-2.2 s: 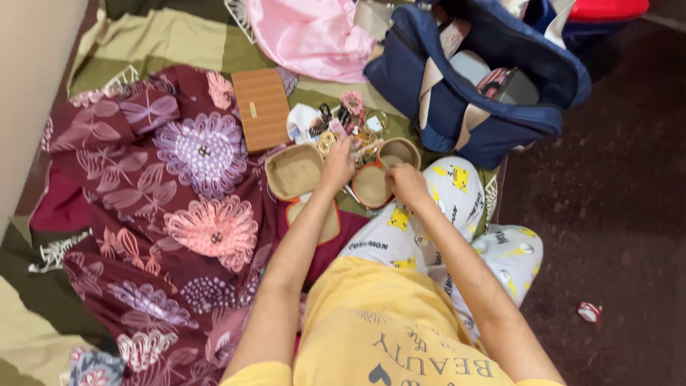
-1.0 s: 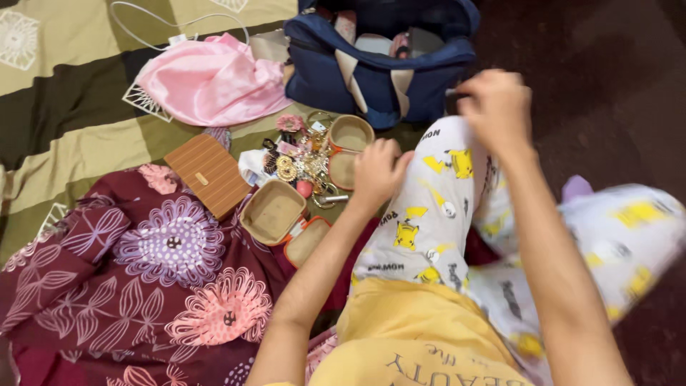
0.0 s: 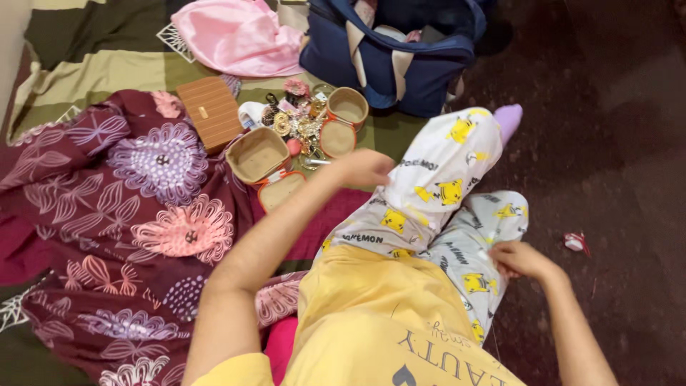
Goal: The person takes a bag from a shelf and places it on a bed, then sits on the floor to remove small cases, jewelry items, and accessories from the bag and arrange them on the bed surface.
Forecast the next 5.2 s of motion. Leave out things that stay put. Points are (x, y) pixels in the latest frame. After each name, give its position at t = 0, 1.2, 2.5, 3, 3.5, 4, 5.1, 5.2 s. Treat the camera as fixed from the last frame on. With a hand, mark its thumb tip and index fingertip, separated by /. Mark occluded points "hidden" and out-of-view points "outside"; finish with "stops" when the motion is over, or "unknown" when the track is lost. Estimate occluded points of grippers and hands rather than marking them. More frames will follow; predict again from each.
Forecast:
square striped zip case: (268, 169) (268, 169) (252, 161) (276, 149) (286, 163) (284, 167) (281, 175) (281, 175)
round orange-trimmed zip case: (343, 121) (343, 121) (343, 121) (337, 136) (334, 137) (344, 148) (329, 140) (331, 139)
maroon floral blanket: (134, 236) (134, 236) (134, 236) (134, 236) (134, 236) (134, 236) (123, 266) (124, 264)
left hand: (387, 184)/(381, 177) (347, 143)/(345, 123) (282, 194)/(280, 171) (271, 163)/(274, 163) (307, 164)/(308, 169) (295, 187)/(301, 162) (200, 195)/(181, 182) (193, 194)/(189, 190)
right hand: (492, 251)/(495, 259) (508, 81)/(506, 84) (381, 117)/(375, 97) (351, 133)/(346, 122) (338, 140)/(341, 133) (342, 155)/(340, 154) (336, 152)/(326, 144) (339, 152)/(326, 143)

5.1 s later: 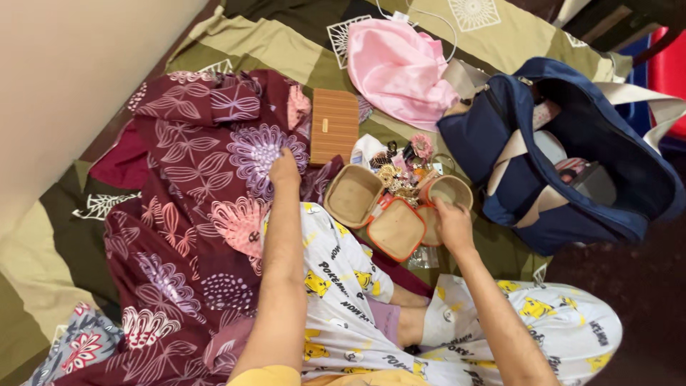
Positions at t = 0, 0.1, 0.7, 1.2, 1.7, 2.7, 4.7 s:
square striped zip case: (373, 211) (373, 211) (373, 211) (373, 211) (353, 190) (359, 181) (364, 177)
round orange-trimmed zip case: (441, 204) (443, 204) (436, 200) (441, 205) (437, 215) (447, 200) (449, 184)
maroon floral blanket: (204, 214) (205, 213) (199, 189) (213, 222) (213, 222) (213, 222) hidden
brown ribbed case: (334, 127) (334, 127) (270, 130) (283, 140) stops
left hand: (292, 175)/(283, 155) (287, 170)/(286, 165) (144, 96)/(142, 97) (287, 150)/(268, 130) (359, 191)/(368, 176) (387, 223)/(412, 207) unknown
right hand: (439, 214)/(434, 201) (442, 216)/(434, 199) (439, 215)/(432, 194) (439, 210)/(437, 203) (438, 220)/(435, 211) (428, 245)/(427, 224) (331, 380)/(292, 323)

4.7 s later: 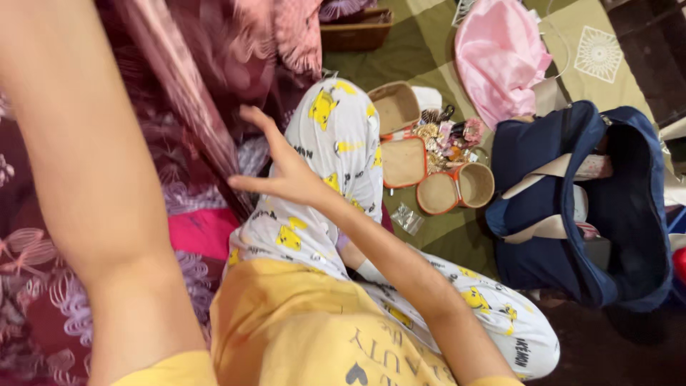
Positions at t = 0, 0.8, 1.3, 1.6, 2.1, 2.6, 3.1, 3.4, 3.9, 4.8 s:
square striped zip case: (399, 131) (399, 131) (399, 131) (399, 131) (399, 131) (399, 131) (399, 131) (399, 131) (389, 91) (379, 91)
round orange-trimmed zip case: (456, 189) (456, 189) (456, 189) (456, 189) (456, 189) (456, 189) (456, 189) (456, 189) (456, 189) (448, 164)
maroon floral blanket: hidden (90, 146) (217, 139) (238, 161) (265, 153) (242, 159) (260, 138) (254, 150) (257, 137) (257, 137)
right hand: (236, 187)/(239, 119) (311, 19)/(320, 1) (365, 179)/(361, 161) (388, 274)/(388, 264) (461, 267)/(459, 255) (512, 323)/(506, 308) (406, 222)/(419, 210) (363, 230)/(374, 224) (395, 203)/(400, 208) (407, 184)/(416, 176)

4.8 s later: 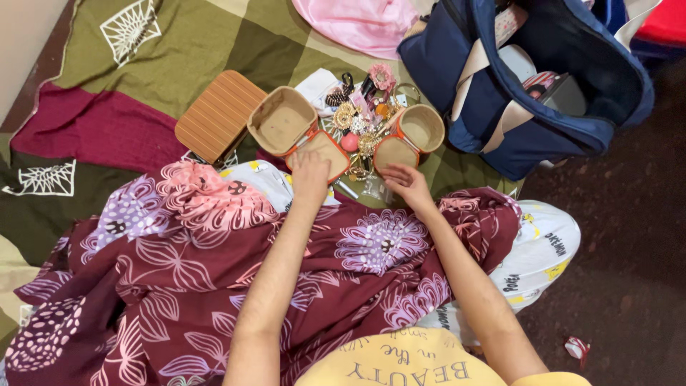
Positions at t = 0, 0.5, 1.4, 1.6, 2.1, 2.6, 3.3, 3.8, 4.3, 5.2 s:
sparkly rhinestone earring: hidden hidden (351, 151) (342, 147) (338, 147) (340, 148) (357, 150) (426, 132) (424, 134) (422, 138)
left hand: (321, 171)/(325, 165) (338, 188)/(347, 166) (345, 140)/(339, 138) (333, 135)/(329, 135) (331, 134)/(337, 137) (334, 136)/(338, 138) (361, 151)/(364, 140) (404, 144)/(386, 124) (406, 133)/(400, 116) (360, 139)/(354, 115)
right hand: (389, 180)/(388, 166) (369, 153)/(370, 138) (357, 145)/(359, 143) (374, 134)/(376, 132) (369, 150)/(371, 141) (380, 138)/(375, 118) (361, 140)/(359, 131) (432, 132)/(435, 126) (416, 132)/(415, 134) (376, 133)/(369, 122)

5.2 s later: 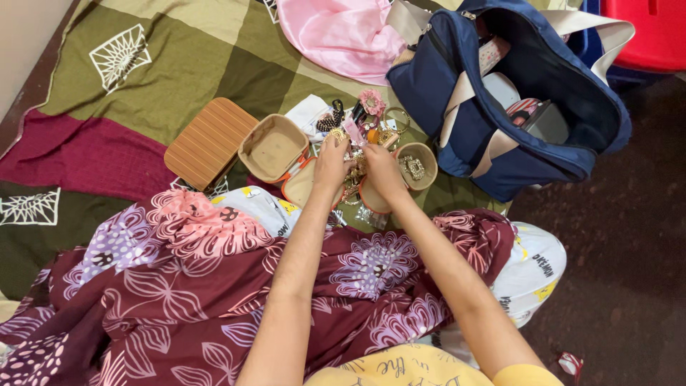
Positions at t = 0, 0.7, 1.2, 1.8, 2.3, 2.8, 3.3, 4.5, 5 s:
round gold earring: (334, 145) (334, 145) (334, 145) (338, 144) (362, 156) (423, 166) hidden (415, 168) (415, 168)
round gold earring: hidden (371, 159) (358, 175) (360, 177) (362, 178) (362, 178) (358, 175) (370, 170) (364, 175)
sparkly rhinestone earring: hidden (342, 166) (323, 160) (324, 170) hidden hidden hidden hidden (361, 167)
left hand: (354, 165)/(348, 142) (319, 148)/(339, 150) (325, 161)/(325, 153) (327, 167)/(331, 162) (356, 166)/(357, 160) (350, 167)/(350, 164) (359, 184)/(352, 171) (350, 169)/(349, 159) (347, 165)/(346, 157)
right hand: (370, 161)/(363, 149) (374, 154)/(372, 147) (373, 173)/(364, 167) (341, 144)/(346, 144) (372, 147)/(370, 144) (430, 158)/(428, 153) (416, 165)/(412, 161) (376, 168)/(382, 161) (372, 178)/(377, 173)

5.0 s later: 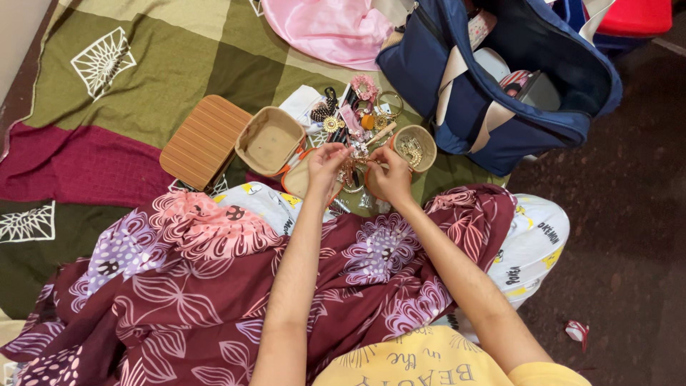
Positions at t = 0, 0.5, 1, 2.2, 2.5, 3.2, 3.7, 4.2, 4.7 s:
round gold earring: (361, 161) (413, 149) stops
sparkly rhinestone earring: (359, 150) (359, 150) (359, 150) (359, 151) (376, 149) hidden hidden hidden hidden
left hand: (344, 152)/(342, 145) (345, 164)/(343, 152) (371, 185)/(372, 172) (342, 164)/(337, 145) (339, 165)/(336, 146) (349, 171)/(347, 148) (342, 163)/(334, 148) (334, 165)/(331, 155) (343, 160)/(334, 162)
right hand: (370, 163)/(374, 157) (424, 141)/(428, 139) (414, 157)/(413, 154) (363, 150)/(366, 140) (382, 146)/(383, 138) (364, 151)/(359, 143) (365, 140)/(361, 127) (369, 146)/(362, 138) (361, 165)/(357, 150)

